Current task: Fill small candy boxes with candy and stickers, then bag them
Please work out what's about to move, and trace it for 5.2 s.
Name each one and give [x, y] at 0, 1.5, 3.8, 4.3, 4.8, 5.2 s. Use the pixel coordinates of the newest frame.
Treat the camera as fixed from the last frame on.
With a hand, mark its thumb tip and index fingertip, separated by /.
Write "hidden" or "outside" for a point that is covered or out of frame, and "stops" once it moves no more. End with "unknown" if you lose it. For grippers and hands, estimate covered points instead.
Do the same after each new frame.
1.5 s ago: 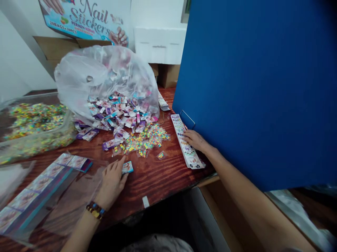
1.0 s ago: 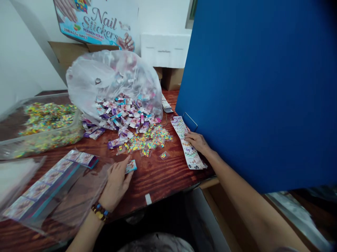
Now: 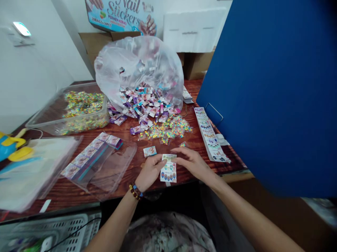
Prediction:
nail sticker strip: [168, 169] [166, 161] [184, 159] [198, 153] [193, 156] [182, 161]
small clear candy packet: [183, 145] [171, 158] [179, 161] [194, 152] [189, 155] [178, 161]
small pink candy box: hidden hidden hidden [181, 157] [179, 161] [173, 164]
left hand: [170, 161]/[173, 160] [165, 160]/[162, 158] [148, 103]/[148, 102] [191, 173]/[192, 163] [176, 167]/[178, 158] [172, 170]/[172, 160]
right hand: [173, 159]/[170, 156] [174, 155]/[177, 156] [184, 157]/[183, 165] [200, 152]/[197, 155] [194, 155]/[191, 157] [184, 160]/[182, 164]

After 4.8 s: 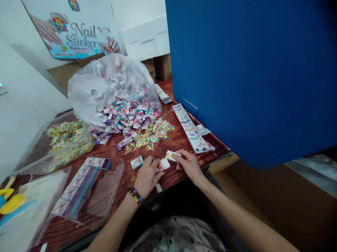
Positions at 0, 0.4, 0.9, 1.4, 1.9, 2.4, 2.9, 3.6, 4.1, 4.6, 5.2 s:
nail sticker strip: [173, 156] [163, 164] [162, 170] [159, 171] [158, 168] hidden hidden hidden hidden hidden hidden
small clear candy packet: [171, 155] [161, 165] [161, 172] hidden hidden hidden hidden hidden hidden hidden hidden
small pink candy box: [164, 165] [157, 170] [158, 175] [156, 175] [156, 175] [153, 172] [154, 183] [156, 189] [158, 192] [156, 191] [158, 196]
left hand: [162, 172]/[162, 161] [157, 176]/[155, 166] [159, 179]/[158, 167] [157, 179]/[155, 166] [159, 179]/[156, 165] [155, 177]/[155, 167] [154, 183]/[152, 174] [156, 191]/[154, 182] [158, 192]/[154, 183] [157, 191]/[155, 177] [159, 196]/[159, 188]
right hand: [173, 155]/[172, 157] [164, 163]/[164, 167] [162, 169]/[163, 172] [159, 170]/[159, 171] [159, 169]/[159, 171] [159, 172]/[153, 172] [159, 173]/[157, 169] [157, 174]/[158, 180] [159, 181]/[156, 184] [159, 182]/[153, 186] [160, 190]/[158, 190]

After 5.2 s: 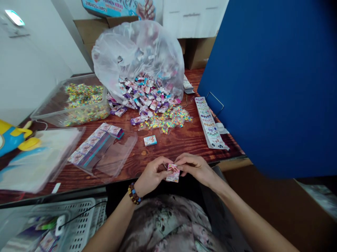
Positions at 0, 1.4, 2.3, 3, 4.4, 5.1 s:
small pink candy box: [173, 172] [151, 137] stops
nail sticker strip: [209, 123] [209, 124] [206, 129] [179, 161] [186, 160] [173, 160]
left hand: [173, 172]/[173, 166] [150, 141]/[151, 130] [176, 143]/[177, 141] [184, 146]/[182, 140] [183, 145]/[184, 149] [174, 152]/[172, 152]
right hand: [177, 168]/[174, 168] [206, 119]/[203, 114] [208, 123]/[207, 125] [186, 149]/[183, 142] [187, 142]/[183, 143] [177, 170]/[173, 168]

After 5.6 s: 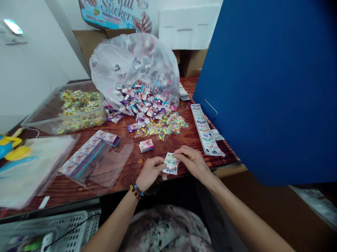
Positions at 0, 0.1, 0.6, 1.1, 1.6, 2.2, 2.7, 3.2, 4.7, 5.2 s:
nail sticker strip: [171, 164] [170, 165] [166, 161] [161, 161] [164, 161] [164, 153] [170, 140] [172, 149] [163, 148] [162, 150]
small clear candy packet: hidden hidden hidden [162, 135] [163, 159] [165, 156] [169, 141] [172, 150] [163, 149] hidden
left hand: [169, 165]/[170, 166] [168, 163]/[169, 162] [165, 159]/[163, 158] [159, 158]/[157, 158] [163, 157]/[163, 156] [164, 151]/[162, 151] [151, 129]/[151, 127] [143, 117]/[146, 115] [156, 158]/[158, 147] [158, 158]/[159, 148]
right hand: [175, 155]/[173, 158] [172, 159]/[172, 163] [167, 157]/[170, 161] [163, 138]/[160, 139] [174, 164]/[165, 165] [166, 155]/[166, 154] [171, 139]/[171, 143] [174, 148]/[174, 151] [163, 146]/[163, 150] [162, 150]/[161, 152]

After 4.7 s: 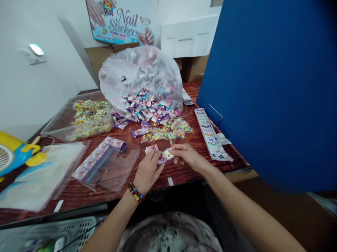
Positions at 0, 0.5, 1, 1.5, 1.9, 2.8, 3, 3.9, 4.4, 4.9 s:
small purple candy box: [161, 158] [164, 159] [167, 164] [167, 169] [169, 175] [172, 179] [172, 180] [174, 184] [154, 150] [152, 147]
left hand: [162, 163]/[164, 152] [164, 163]/[165, 153] [166, 166]/[167, 155] [168, 171]/[166, 162] [169, 175]/[167, 167] [171, 180]/[166, 172] [171, 181]/[166, 172] [175, 184]/[174, 176] [155, 158]/[155, 148] [151, 149]/[149, 136]
right hand: [169, 152]/[169, 155] [168, 155]/[167, 158] [170, 160]/[166, 159] [174, 162]/[172, 158] [173, 168]/[169, 169] [172, 170]/[170, 171] [174, 170]/[169, 173] [177, 178]/[174, 179] [183, 161]/[180, 159] [211, 129]/[205, 124]

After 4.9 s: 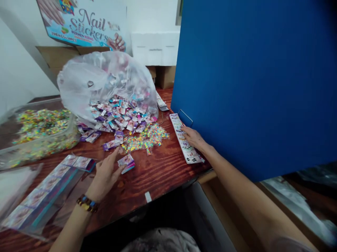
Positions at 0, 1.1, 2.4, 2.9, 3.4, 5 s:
nail sticker strip: [184, 139] [183, 143] [148, 178] [145, 177] [138, 180] [145, 173]
small clear candy packet: hidden hidden hidden hidden [149, 150] [145, 177]
left hand: [123, 164]/[120, 149] [139, 174]/[142, 164] [144, 178]/[147, 175] [141, 175]/[141, 169] [136, 178]/[136, 175] [142, 177]/[144, 168]
right hand: [183, 134]/[178, 129] [183, 132]/[182, 135] [149, 172]/[151, 176] [147, 174]/[150, 177] [150, 154]/[149, 155] [145, 172]/[148, 174]

